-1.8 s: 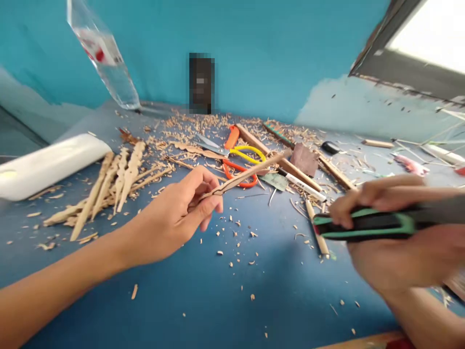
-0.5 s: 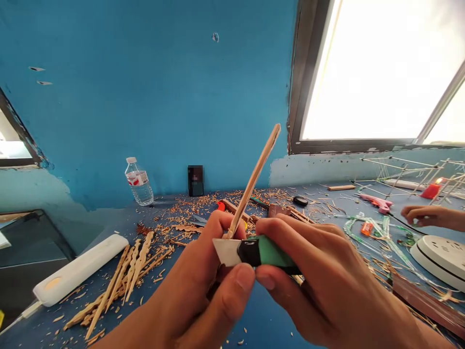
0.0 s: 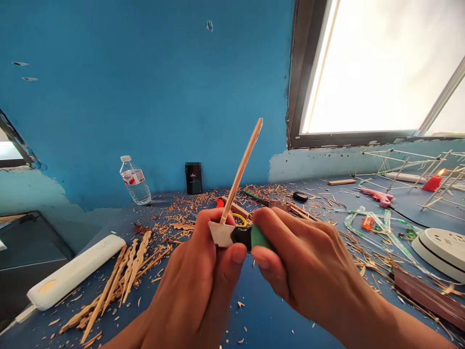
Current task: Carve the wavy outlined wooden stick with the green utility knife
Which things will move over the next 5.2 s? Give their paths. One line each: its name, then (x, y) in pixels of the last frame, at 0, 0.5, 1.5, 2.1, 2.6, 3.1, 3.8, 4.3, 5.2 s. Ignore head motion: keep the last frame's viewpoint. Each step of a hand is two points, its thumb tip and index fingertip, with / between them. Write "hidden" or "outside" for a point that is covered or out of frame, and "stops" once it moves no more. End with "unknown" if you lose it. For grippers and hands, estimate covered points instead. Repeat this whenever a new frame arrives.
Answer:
wavy outlined wooden stick: (225, 217) (223, 200) (226, 215) (226, 214) (225, 210) (230, 216) (219, 211) (237, 223) (244, 216)
green and black utility knife: (256, 238) (253, 214) (250, 233) (251, 230) (250, 224) (265, 203) (254, 212) (272, 218) (272, 236)
left hand: (247, 227)/(238, 227) (229, 211)/(231, 214) (270, 246)/(232, 229) (251, 225)/(234, 240) (261, 214)/(236, 233) (252, 224)/(235, 245) (252, 212)/(230, 237) (254, 224)/(242, 253) (251, 213)/(250, 230)
right hand: (247, 250)/(257, 243) (245, 217)/(253, 224) (247, 246)/(249, 238) (252, 230)/(251, 235) (249, 218)/(255, 231) (266, 204)/(255, 207) (241, 217)/(250, 207) (244, 229)/(246, 220) (255, 221)/(252, 220)

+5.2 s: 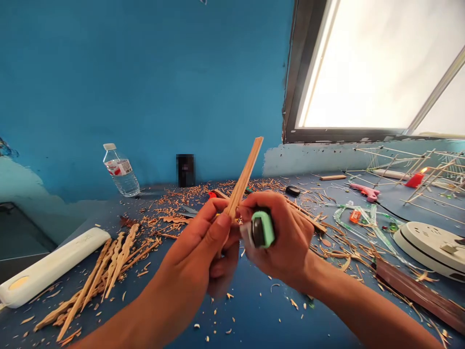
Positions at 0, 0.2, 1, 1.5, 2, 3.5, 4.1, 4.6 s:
wavy outlined wooden stick: (232, 208) (222, 200) (216, 252) (210, 313) (211, 323) (209, 324) (209, 322) (207, 329)
green and black utility knife: (262, 230) (274, 201) (258, 283) (248, 296) (228, 297) (231, 299) (231, 300) (234, 267)
left hand: (239, 205)/(239, 224) (234, 202)/(230, 215) (231, 259)/(227, 258) (198, 295)/(196, 293) (199, 302)/(206, 305) (200, 296)/(203, 306) (199, 293)/(202, 303) (200, 293)/(203, 313)
right hand: (244, 214)/(240, 213) (241, 202)/(243, 205) (231, 302)/(250, 300) (228, 300)/(257, 300) (208, 305)/(234, 298) (213, 307)/(240, 299) (212, 311)/(241, 298) (218, 273)/(250, 273)

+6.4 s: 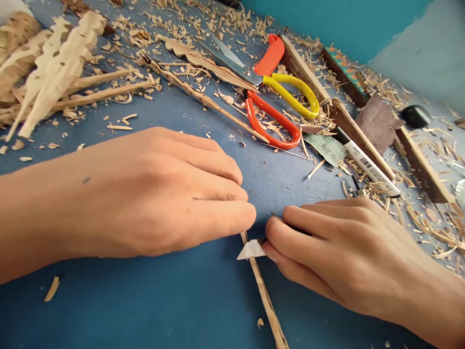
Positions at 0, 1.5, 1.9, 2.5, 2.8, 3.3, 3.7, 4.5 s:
green and black utility knife: (291, 246) (317, 248) (315, 252) (369, 261) hidden hidden hidden hidden
right hand: (269, 244)/(291, 255) (289, 249)/(280, 267) (295, 259)/(268, 260) (342, 242)/(310, 229) unknown

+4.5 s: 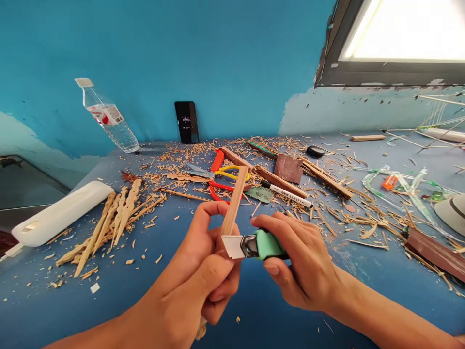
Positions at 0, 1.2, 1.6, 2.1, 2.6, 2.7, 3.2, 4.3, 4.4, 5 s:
wavy outlined wooden stick: (224, 242) (194, 218) hidden (204, 167) (166, 136) (191, 168) hidden hidden hidden hidden
green and black utility knife: (266, 244) (274, 124) hidden (266, 106) (199, 106) (245, 72) hidden hidden (373, 135) (283, 118)
left hand: (239, 241)/(228, 230) (211, 187)/(196, 214) unknown
right hand: (265, 261)/(252, 228) (271, 114)/(266, 134) unknown

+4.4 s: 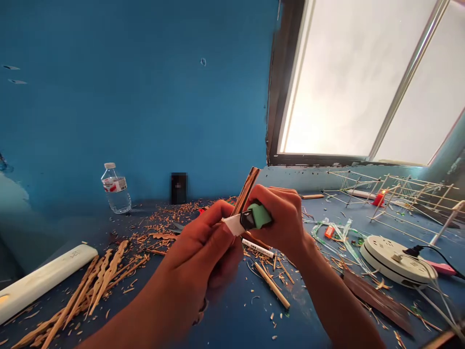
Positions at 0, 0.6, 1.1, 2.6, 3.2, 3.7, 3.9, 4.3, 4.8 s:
wavy outlined wooden stick: (227, 233) (226, 236) (206, 223) (218, 223) (218, 230) (219, 232) (222, 259) (193, 240) (206, 263)
green and black utility knife: (255, 217) (239, 200) (254, 167) (257, 173) (251, 211) (241, 198) (251, 155) (228, 200) (235, 189)
left hand: (241, 216)/(235, 239) (255, 210)/(226, 224) (231, 203)/(218, 215) (225, 195)/(235, 201) (228, 206)/(221, 245) (240, 199)/(220, 230) (235, 211)/(218, 237) (211, 212)/(204, 219) (224, 224)/(212, 236)
right hand: (248, 211)/(255, 216) (232, 202)/(239, 204) (238, 165)/(243, 163) (235, 173)/(246, 185) (239, 206)/(256, 213) (227, 196)/(237, 198) (235, 166)/(242, 162) (210, 200)/(221, 202) (217, 191)/(225, 193)

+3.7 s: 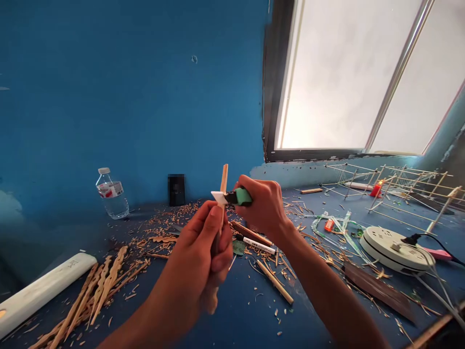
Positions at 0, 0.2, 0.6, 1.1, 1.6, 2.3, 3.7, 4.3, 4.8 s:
wavy outlined wooden stick: (217, 235) (221, 262) (191, 244) (206, 267) (213, 270) (209, 242) (222, 266) (218, 243) (214, 250)
green and black utility knife: (239, 197) (247, 153) (226, 199) (233, 188) (230, 187) (237, 201) (241, 178) (249, 196) (247, 203)
left hand: (237, 199)/(218, 231) (233, 212)/(218, 239) (208, 214)/(202, 221) (223, 225)/(211, 238) (246, 236)/(223, 252) (225, 207)/(221, 231) (231, 209)/(232, 225) (241, 205)/(235, 223) (241, 209)/(231, 227)
right hand: (225, 195)/(235, 198) (232, 165)/(238, 160) (208, 201)/(219, 202) (214, 191)/(223, 193) (221, 187)/(228, 186) (233, 207)/(243, 208) (236, 183)/(243, 183) (239, 199)/(249, 199) (235, 197)/(247, 203)

